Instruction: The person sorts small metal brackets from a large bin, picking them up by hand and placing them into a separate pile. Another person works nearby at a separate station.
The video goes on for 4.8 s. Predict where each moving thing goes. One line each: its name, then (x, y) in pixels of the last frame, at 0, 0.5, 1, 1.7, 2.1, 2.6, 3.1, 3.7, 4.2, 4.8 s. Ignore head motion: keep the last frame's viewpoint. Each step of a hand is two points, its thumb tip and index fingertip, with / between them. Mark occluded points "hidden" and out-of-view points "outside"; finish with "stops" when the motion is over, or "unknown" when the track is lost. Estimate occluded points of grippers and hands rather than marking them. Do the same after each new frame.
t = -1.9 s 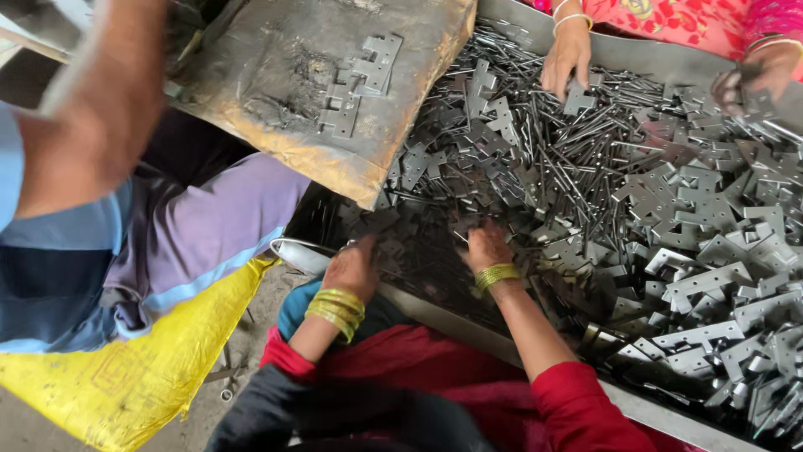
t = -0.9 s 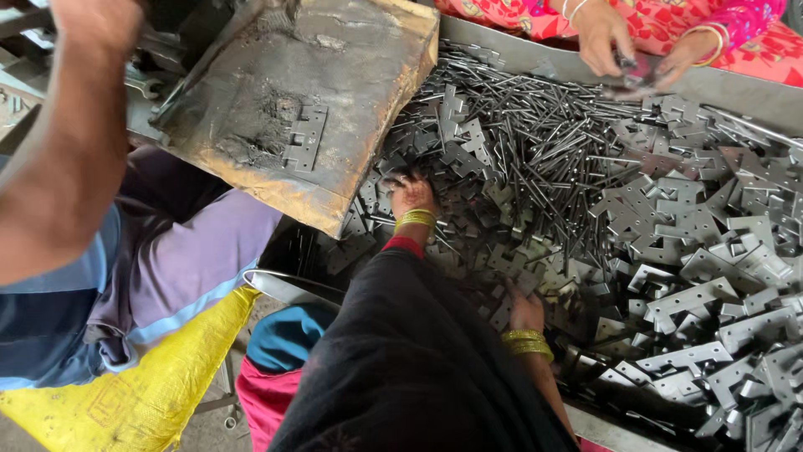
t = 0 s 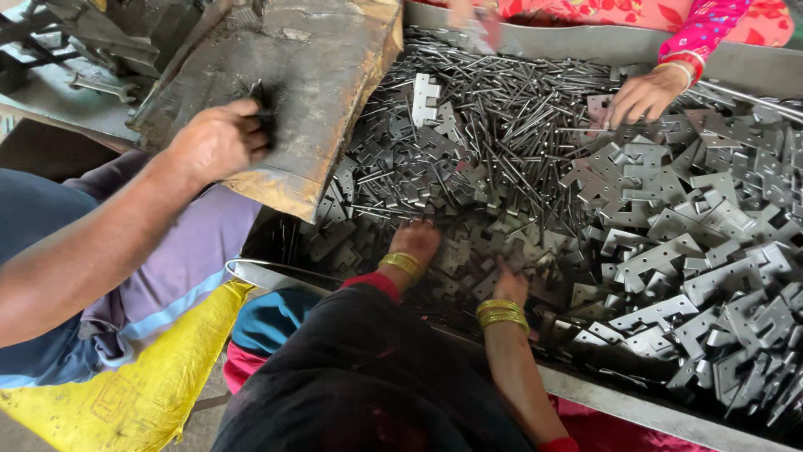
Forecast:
steel hinge bracket: (492, 279) (440, 247) (401, 229) (345, 136) (274, 127) hidden hidden hidden hidden hidden
steel hinge bracket: hidden hidden hidden hidden (521, 240) (527, 257) (455, 253) (456, 242) (411, 226) (280, 124)
left hand: (433, 236)/(433, 234) (439, 260)/(423, 234) (402, 235)/(386, 216) (341, 171)/(318, 145) (420, 199)/(421, 192) (445, 235)/(449, 225) (435, 248)/(427, 237) (448, 258)/(442, 236) (392, 224)/(396, 210) (415, 208)/(414, 206)
right hand: (500, 253)/(503, 259) (459, 237)/(461, 256) (504, 242)/(502, 233) (454, 257)/(454, 249) (511, 245)/(519, 234) (517, 250)/(518, 243) (466, 238)/(466, 252) (533, 278)/(538, 273) (499, 244)/(500, 237) (548, 249)/(542, 246)

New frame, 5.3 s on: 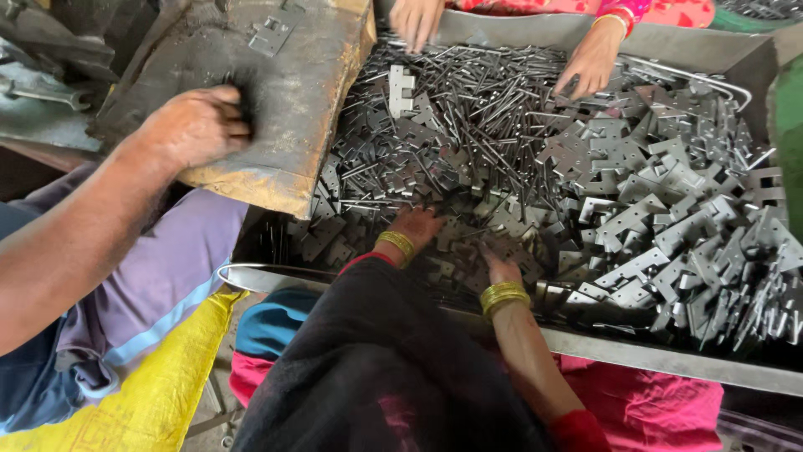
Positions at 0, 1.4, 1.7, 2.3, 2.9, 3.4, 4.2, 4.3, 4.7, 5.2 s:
steel hinge bracket: (492, 251) (269, 107) (259, 112) (261, 127) stops
steel hinge bracket: hidden hidden hidden (466, 206) (456, 229) (424, 230) (281, 56) (290, 59) (285, 75) (285, 75)
steel hinge bracket: hidden hidden hidden hidden hidden hidden (538, 218) (539, 217) (554, 221) (579, 229)
left hand: (423, 215)/(421, 215) (282, 118)/(254, 101) (274, 133)/(238, 108) (336, 229)/(329, 226) (420, 231)/(427, 223) (421, 243)/(409, 227) (279, 78)/(271, 67) (283, 78)/(268, 63) (342, 236)/(343, 208) (429, 209)/(426, 206)
right hand: (482, 244)/(490, 253) (514, 256)/(527, 239) (454, 208)/(458, 209) (459, 217)/(461, 215) (453, 227)/(455, 233) (425, 226)/(424, 227) (534, 227)/(535, 216) (524, 218)/(522, 217) (436, 215)/(437, 211) (593, 202)/(590, 202)

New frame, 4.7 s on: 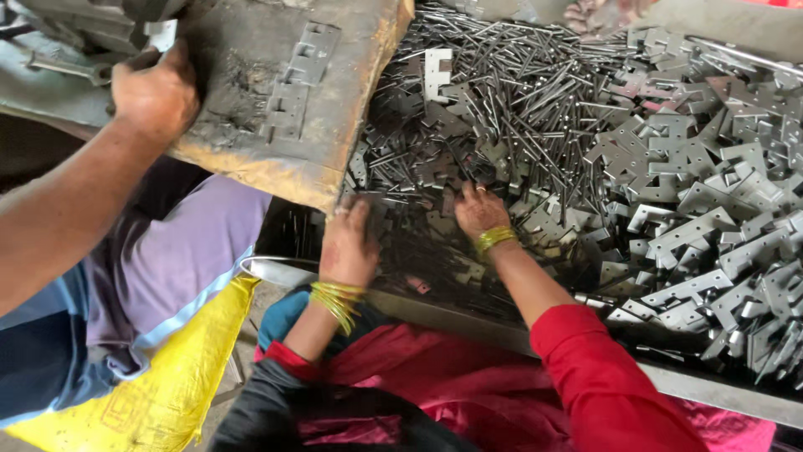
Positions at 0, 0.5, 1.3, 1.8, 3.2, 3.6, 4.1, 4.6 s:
steel hinge bracket: (596, 223) (627, 237) (445, 233) (402, 173) hidden hidden hidden hidden
steel hinge bracket: hidden hidden hidden hidden (496, 199) (607, 268) (530, 288) (496, 275)
left hand: (365, 229)/(367, 199) (457, 200)/(454, 196) (443, 245)/(428, 228) (394, 176)/(382, 166) (407, 257)/(410, 239) (525, 269)/(532, 264) (385, 215)/(384, 218) (373, 204)/(373, 208)
right hand: (464, 206)/(465, 202) (648, 208)/(642, 207) (455, 219)/(458, 227) (539, 257)/(543, 257) (509, 199)/(515, 191) (644, 244)/(626, 235) (543, 261)/(537, 253) (496, 247)/(502, 251)

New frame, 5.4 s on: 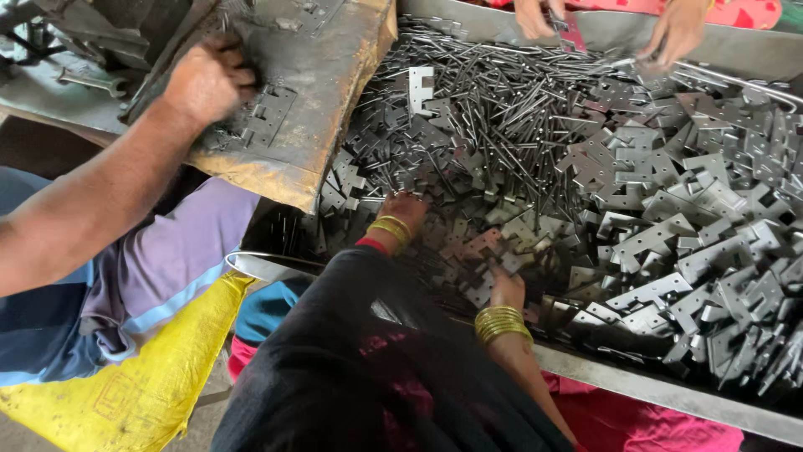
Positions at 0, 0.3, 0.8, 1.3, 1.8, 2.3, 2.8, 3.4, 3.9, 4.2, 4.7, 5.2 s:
steel hinge bracket: (489, 279) (453, 241) (391, 232) (389, 223) (388, 219) (367, 177) (282, 101) (289, 111) (289, 111) (289, 111) hidden hidden
steel hinge bracket: hidden hidden hidden hidden hidden hidden hidden hidden (542, 255) (503, 263) (507, 231) (461, 243)
left hand: (422, 215)/(425, 207) (440, 241)/(428, 223) (398, 235)/(387, 222) (395, 236)/(385, 219) (395, 231)/(384, 215) (374, 198)/(355, 181) (308, 114)/(274, 106) (433, 218)/(432, 222) (451, 226)/(451, 218) (428, 231)/(423, 220) (449, 234)/(438, 226) (451, 259)/(455, 236)
right hand: (494, 261)/(502, 268) (486, 242)/(487, 259) (459, 231)/(461, 219) (548, 231)/(561, 227) (541, 219)/(552, 210) (527, 216)/(533, 216) (483, 209)/(488, 208) (483, 248)/(483, 237) (529, 245)/(523, 246) (490, 249)/(499, 246) (497, 233)/(490, 242) (482, 253)/(489, 248)

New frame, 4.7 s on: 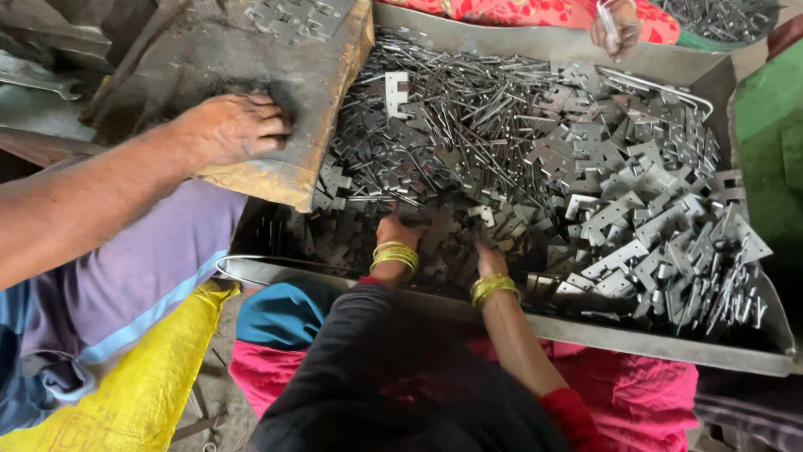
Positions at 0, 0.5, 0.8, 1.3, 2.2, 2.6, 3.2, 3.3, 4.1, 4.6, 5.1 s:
steel hinge bracket: (481, 223) (442, 237) (421, 229) (258, 94) (252, 104) (252, 104) (252, 104) (252, 104) (252, 104) (252, 104) hidden
steel hinge bracket: hidden hidden hidden hidden hidden hidden hidden hidden (509, 282) (499, 270) (487, 270)
left hand: (426, 231)/(414, 224) (430, 254)/(431, 233) (427, 240)/(422, 228) (263, 114)/(234, 90) (407, 235)/(404, 229) (420, 250)/(423, 244) (416, 261)/(415, 245) (416, 262)/(413, 249) (453, 231)/(452, 229) (426, 212)/(424, 207) (445, 217)/(446, 211)
right hand: (471, 227)/(462, 237) (459, 247)/(464, 242) (531, 281)/(521, 266) (471, 244)/(465, 227) (452, 225)/(459, 221) (450, 230)/(427, 234) (479, 217)/(484, 224) (486, 204)/(497, 209) (509, 264)/(505, 260) (494, 259)/(498, 247) (489, 254)/(489, 263)

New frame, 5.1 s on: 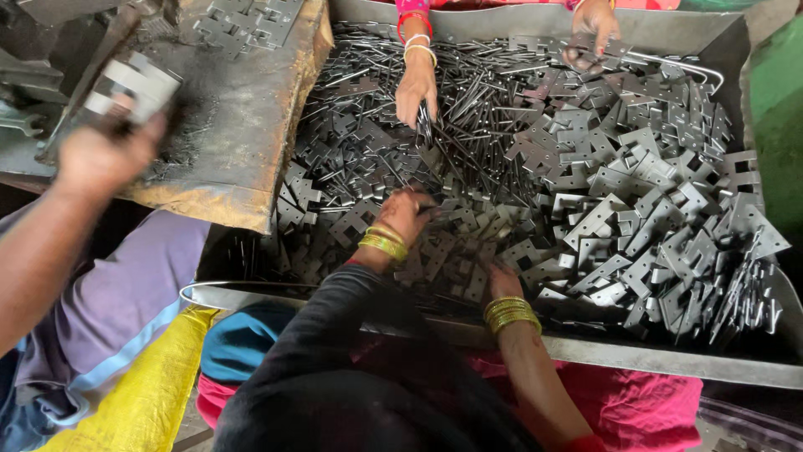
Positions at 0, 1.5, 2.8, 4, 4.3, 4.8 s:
steel hinge bracket: (481, 270) (319, 175) (199, 125) hidden hidden hidden
steel hinge bracket: hidden hidden (525, 248) (364, 244) (374, 243) (470, 241)
left hand: (429, 219)/(430, 212) (321, 196)/(308, 177) (429, 232)/(421, 240) (361, 237)/(357, 226) (370, 233)/(361, 221) (460, 229)/(452, 220)
right hand: (483, 253)/(486, 260) (486, 225)/(496, 223) (524, 238)/(528, 240) (483, 227)/(483, 223) (455, 266)/(445, 258) (490, 226)/(476, 235)

